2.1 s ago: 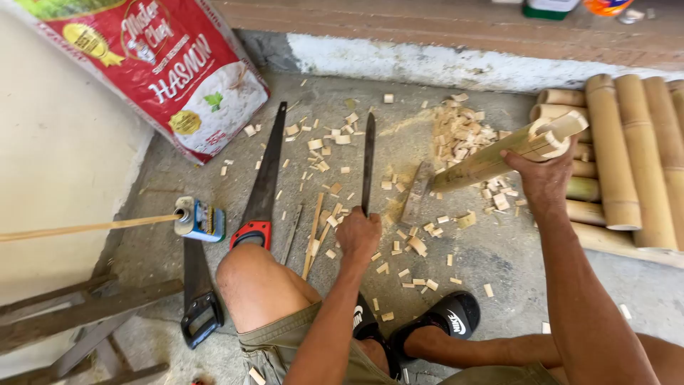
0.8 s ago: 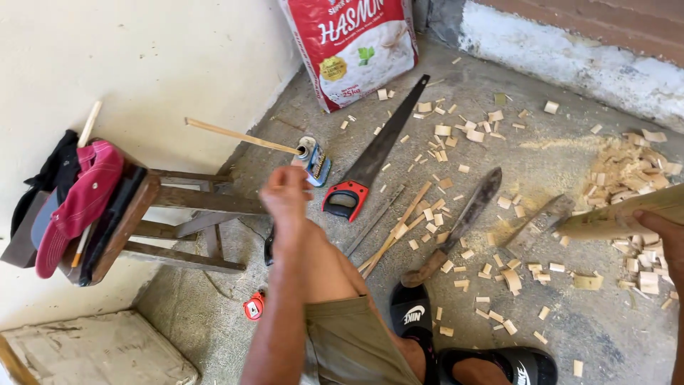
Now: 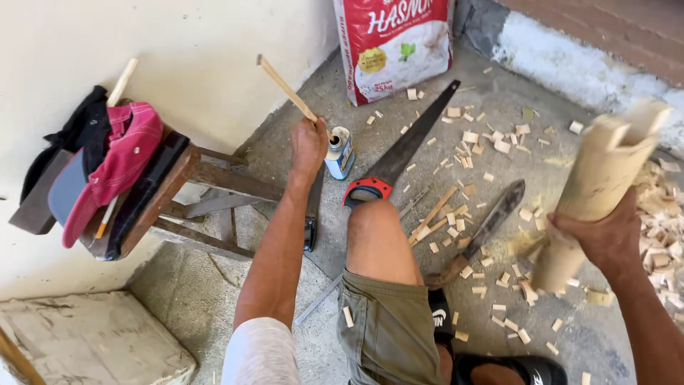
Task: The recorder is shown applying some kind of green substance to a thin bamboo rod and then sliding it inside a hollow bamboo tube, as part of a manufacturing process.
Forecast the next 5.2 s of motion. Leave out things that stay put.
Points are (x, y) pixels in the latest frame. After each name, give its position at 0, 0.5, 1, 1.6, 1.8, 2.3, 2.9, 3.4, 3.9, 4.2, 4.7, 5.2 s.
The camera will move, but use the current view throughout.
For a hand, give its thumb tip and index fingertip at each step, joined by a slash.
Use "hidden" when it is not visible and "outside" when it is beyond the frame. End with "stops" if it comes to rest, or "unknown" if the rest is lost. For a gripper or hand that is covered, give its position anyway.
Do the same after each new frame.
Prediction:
thin bamboo rod with green swab tip: (296, 99) (284, 101) (263, 114) (232, 174) (235, 198) (264, 236) (254, 232) (310, 206) (537, 315) (607, 381) outside (592, 316)
notched hollow bamboo tube: (590, 198) (570, 223) (569, 236) (567, 238) (563, 238) (541, 240) (534, 238) (545, 230) (587, 273) (618, 292) (633, 306) (641, 307)
left hand: (320, 119)/(318, 123) (315, 118)/(314, 122) (301, 120)/(302, 127) (274, 152)/(279, 150) (268, 173)/(275, 168) (268, 215)/(276, 214) (261, 210)/(267, 207) (302, 193)/(315, 189) (579, 302)/(579, 292) (629, 333)/(626, 322) (664, 357)/(644, 353) (631, 322)/(607, 337)
right hand: (554, 214)/(607, 182) (546, 240)/(586, 204) (541, 250)/(583, 215) (541, 255)/(583, 219) (537, 256)/(576, 219) (517, 257)/(550, 218) (516, 258)/(545, 221) (534, 263)/(560, 223) (572, 293)/(607, 252) (601, 302)/(646, 265) (622, 304)/(668, 278) (611, 299)/(668, 275)

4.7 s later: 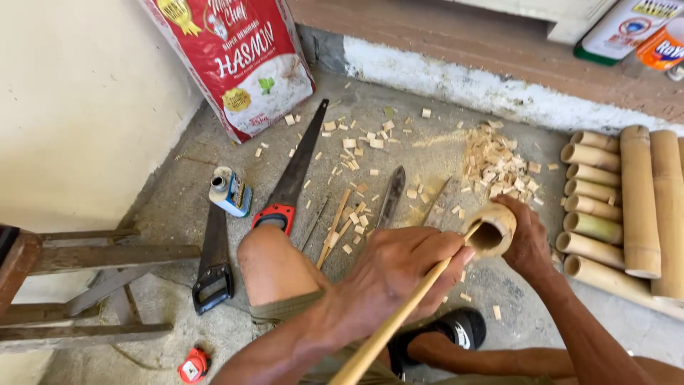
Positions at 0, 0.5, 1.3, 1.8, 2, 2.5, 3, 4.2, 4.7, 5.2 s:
thin bamboo rod with green swab tip: (422, 289) (369, 240) (387, 292) (341, 264) (389, 232) (364, 277) (398, 273) (385, 220) (326, 209) (280, 199)
notched hollow bamboo tube: (492, 228) (496, 226) (486, 234) (501, 228) (487, 229) (492, 227) (488, 231) (479, 230) (477, 223) (472, 226)
left hand: (466, 254)/(455, 256) (443, 237)/(435, 255) (446, 250)/(432, 260) (427, 236)/(429, 241) (442, 227)/(440, 241) (446, 229)/(441, 242) (465, 236)/(454, 242) (440, 220)/(438, 232) (404, 213)/(411, 211) (352, 194)/(360, 193)
right hand: (486, 229)/(502, 197) (478, 228)/(500, 195) (480, 228)/(500, 195) (480, 231)/(503, 197) (478, 229)/(497, 197) (480, 232)/(502, 199) (478, 232)/(497, 198) (471, 239)/(491, 204) (473, 242)/(489, 208) (470, 250)/(484, 216)

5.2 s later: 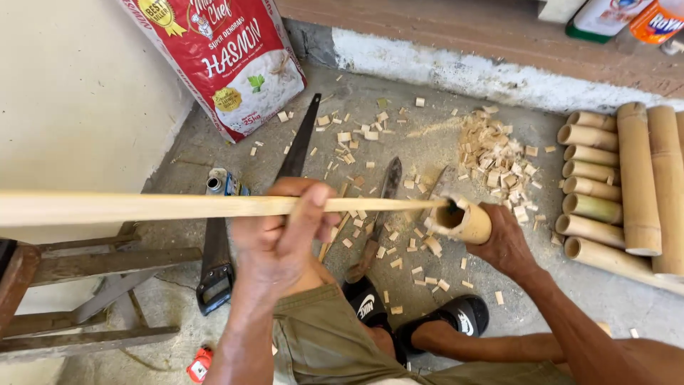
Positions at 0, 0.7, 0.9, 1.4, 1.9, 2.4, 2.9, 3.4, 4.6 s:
thin bamboo rod with green swab tip: (267, 205) (264, 231) (295, 229) (279, 199) (322, 185) (52, 224) (80, 223) (169, 171) (117, 227)
notched hollow bamboo tube: (465, 221) (478, 222) (463, 220) (462, 220) (457, 221) (514, 199) (502, 235) hidden (482, 206)
left hand: (338, 197)/(346, 195) (321, 215)/(331, 226) (360, 218)/(366, 228) (332, 193)/(343, 197) (371, 192)/(376, 198) (61, 203)/(65, 208) (131, 193)/(137, 198) (192, 168)/(190, 170) (152, 201)/(156, 204)
right hand: (464, 245)/(476, 211) (472, 239)/(479, 205) (468, 239)/(475, 204) (461, 248)/(472, 211) (464, 253)/(469, 215) (502, 215)/(523, 190) (502, 196)/(502, 207) unknown

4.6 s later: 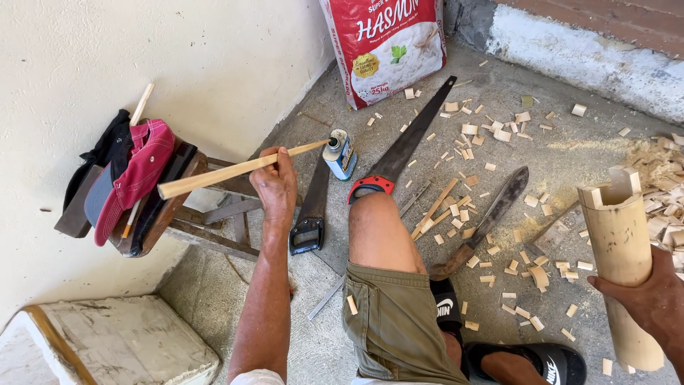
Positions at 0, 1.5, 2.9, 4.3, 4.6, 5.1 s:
thin bamboo rod with green swab tip: (251, 165) (295, 205) (445, 219) (429, 215) (418, 207) (429, 211)
notched hollow bamboo tube: (625, 262) (628, 276) (665, 273) (674, 258) stops
left hand: (283, 150)/(285, 153) (282, 209)/(291, 210) (466, 211)/(473, 206) (443, 210)/(453, 204) (435, 201)/(443, 196) (438, 206)/(446, 200)
right hand: (593, 280)/(639, 253) (597, 291)/(646, 260) (640, 301)/outside (650, 300)/outside (644, 297)/outside (637, 293)/outside

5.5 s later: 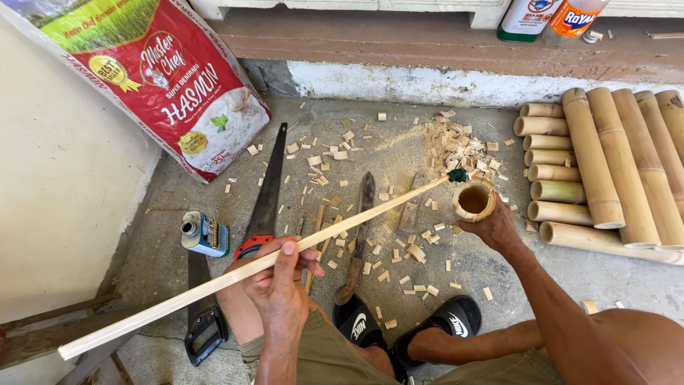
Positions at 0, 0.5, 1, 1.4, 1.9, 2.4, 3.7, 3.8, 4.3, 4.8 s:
thin bamboo rod with green swab tip: (276, 257) (293, 272) (297, 278) (292, 280) (300, 275) (288, 268) (300, 257) (297, 265) (303, 270) (353, 281)
notched hollow bamboo tube: (474, 200) (485, 196) (494, 192) (498, 193) (497, 193) (493, 196) (479, 200) (476, 199) (466, 203) (448, 220)
left hand: (288, 246)/(294, 239) (309, 259)/(313, 249) (318, 266)/(322, 256) (311, 270)/(317, 259) (311, 266)/(318, 256) (302, 257)/(308, 246) (329, 248)/(331, 235) (318, 257)/(320, 243) (318, 264)/(318, 251) (373, 268)/(369, 264)
right hand: (455, 226)/(471, 194) (462, 222)/(477, 195) (466, 219)/(479, 195) (468, 218)/(484, 194) (471, 220)/(482, 202) (468, 222)/(481, 198) (463, 226)/(474, 194) (462, 227)/(473, 194) (457, 228)/(469, 191) (449, 240)/(457, 202)

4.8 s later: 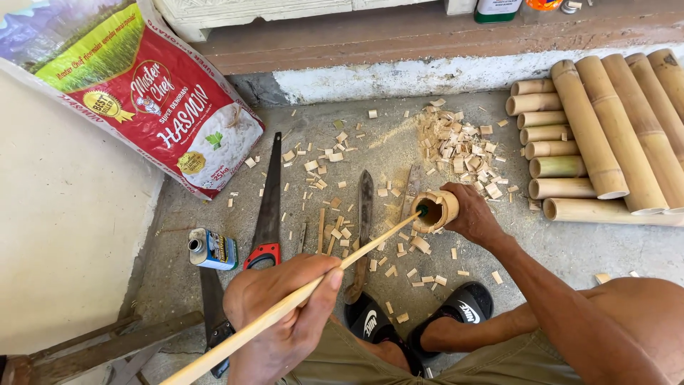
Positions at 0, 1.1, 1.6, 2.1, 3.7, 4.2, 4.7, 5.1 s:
thin bamboo rod with green swab tip: (315, 286) (361, 272) (257, 230) (110, 299) (38, 376) (54, 326) (122, 233) (71, 267)
notched hollow bamboo tube: (435, 211) (445, 221) (446, 207) (521, 153) (465, 183) (459, 189) stops
left hand: (335, 271)/(330, 267) (403, 238)/(402, 236) (281, 220)/(286, 218) (68, 320)/(85, 315) (42, 348)/(53, 344) (83, 290)/(95, 288) (147, 234)/(152, 237) (105, 253)/(112, 256)
right hand: (437, 230)/(441, 192) (438, 234)/(445, 196) (442, 227)/(451, 189) (491, 173)/(522, 157) (500, 151)/(479, 155) (475, 150)/(460, 152) unknown

